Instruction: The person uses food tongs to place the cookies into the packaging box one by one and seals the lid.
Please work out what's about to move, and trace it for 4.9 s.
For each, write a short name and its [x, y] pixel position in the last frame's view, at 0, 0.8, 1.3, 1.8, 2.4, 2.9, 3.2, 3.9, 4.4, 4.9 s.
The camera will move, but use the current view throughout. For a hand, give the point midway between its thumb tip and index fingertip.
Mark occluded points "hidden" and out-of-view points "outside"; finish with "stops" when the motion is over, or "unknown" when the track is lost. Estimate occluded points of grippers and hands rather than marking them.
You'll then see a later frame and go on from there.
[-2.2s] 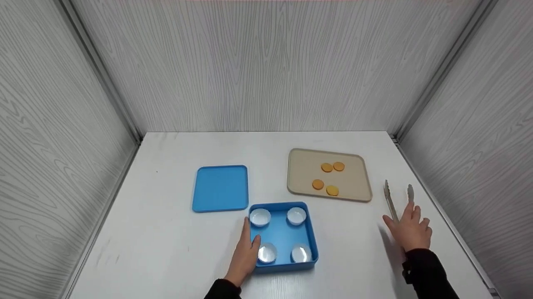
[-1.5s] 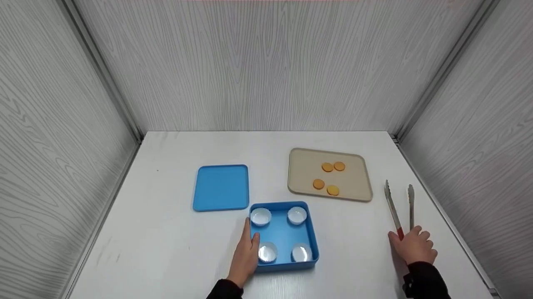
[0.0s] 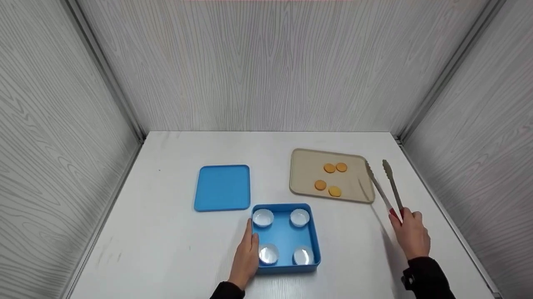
metal tongs with red handles: [390, 198] [363, 193] [363, 193] [360, 188] [360, 187] [362, 189] [363, 190] [370, 200] [371, 202] [364, 197]
round orange cookie: [341, 167] [341, 167] [341, 167] [341, 167] [343, 166] [345, 169] [346, 171] [351, 178] [353, 181] [344, 174]
right hand: [392, 211] [370, 210] [370, 209] [365, 203] [364, 203] [365, 200] [365, 204] [374, 214] [378, 215] [373, 211]

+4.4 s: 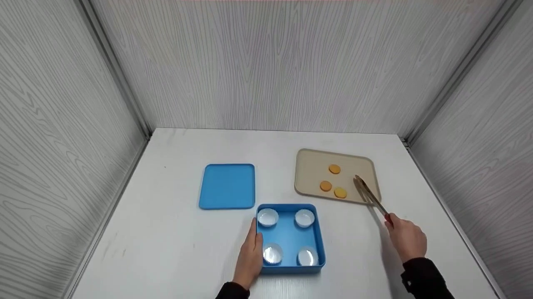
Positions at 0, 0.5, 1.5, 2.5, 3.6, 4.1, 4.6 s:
metal tongs with red handles: [378, 204] [371, 199] [337, 223] [337, 230] [337, 231] [336, 226] [351, 214]
round orange cookie: [360, 183] [350, 176] [305, 203] [304, 211] [303, 220] stops
right hand: [384, 217] [380, 214] [354, 235] [354, 240] [353, 238] [353, 235] [367, 226]

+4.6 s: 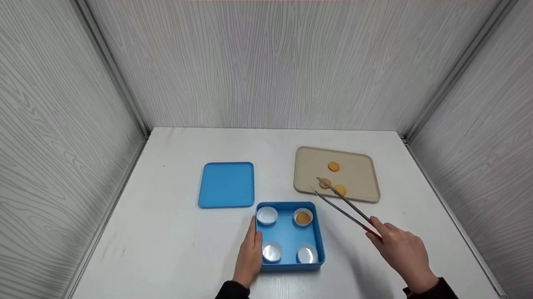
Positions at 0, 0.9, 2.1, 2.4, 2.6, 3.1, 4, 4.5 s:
metal tongs with red handles: [350, 211] [371, 210] [370, 200] [368, 205] [368, 206] [369, 206] [371, 206] [374, 208]
round yellow cookie: [340, 190] [340, 190] [341, 183] [343, 183] [343, 182] [344, 183] [348, 183] [352, 184]
right hand: [366, 223] [383, 224] [379, 217] [377, 220] [377, 221] [376, 222] [378, 221] [382, 224]

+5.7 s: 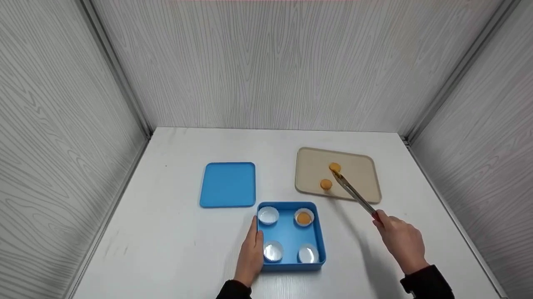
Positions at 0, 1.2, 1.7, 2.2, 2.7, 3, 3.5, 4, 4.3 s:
metal tongs with red handles: [362, 201] [315, 217] [304, 223] [301, 224] [301, 224] [302, 225] [303, 223] [319, 212] [335, 201]
round yellow cookie: [336, 174] [281, 197] [271, 207] [269, 210] [271, 213] stops
right hand: [372, 214] [331, 229] [323, 233] [319, 231] [319, 230] [318, 231] [321, 232] [337, 222] [349, 212]

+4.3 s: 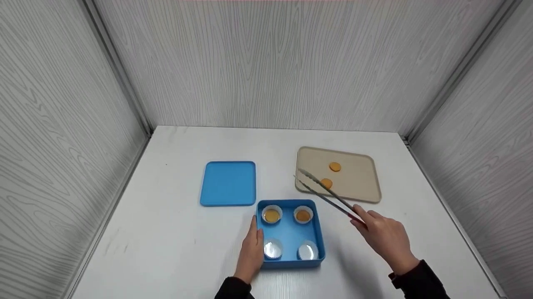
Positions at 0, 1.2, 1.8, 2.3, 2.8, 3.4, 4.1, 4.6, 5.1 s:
metal tongs with red handles: [335, 200] [362, 192] [357, 189] [354, 185] [354, 183] [354, 185] [353, 183] [353, 186] [353, 191]
round orange cookie: [335, 166] [335, 166] [335, 166] [335, 166] [335, 166] [334, 167] [330, 161] [325, 160] [320, 162]
right hand: [349, 211] [371, 209] [366, 204] [363, 199] [360, 197] [361, 199] [363, 198] [363, 200] [365, 204]

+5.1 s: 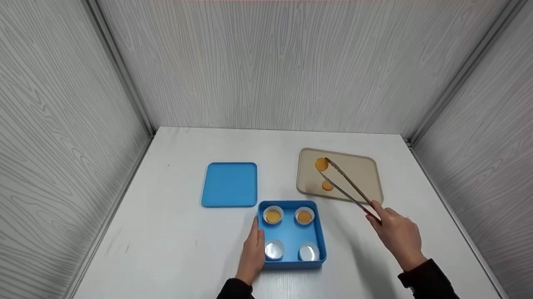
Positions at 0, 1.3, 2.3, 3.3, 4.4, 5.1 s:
metal tongs with red handles: [354, 194] [353, 234] [356, 254] [356, 256] [358, 234] [364, 219]
round orange cookie: [321, 164] [307, 210] [310, 242] [307, 251] stops
right hand: [366, 207] [371, 247] [382, 265] [385, 270] [387, 251] [388, 236]

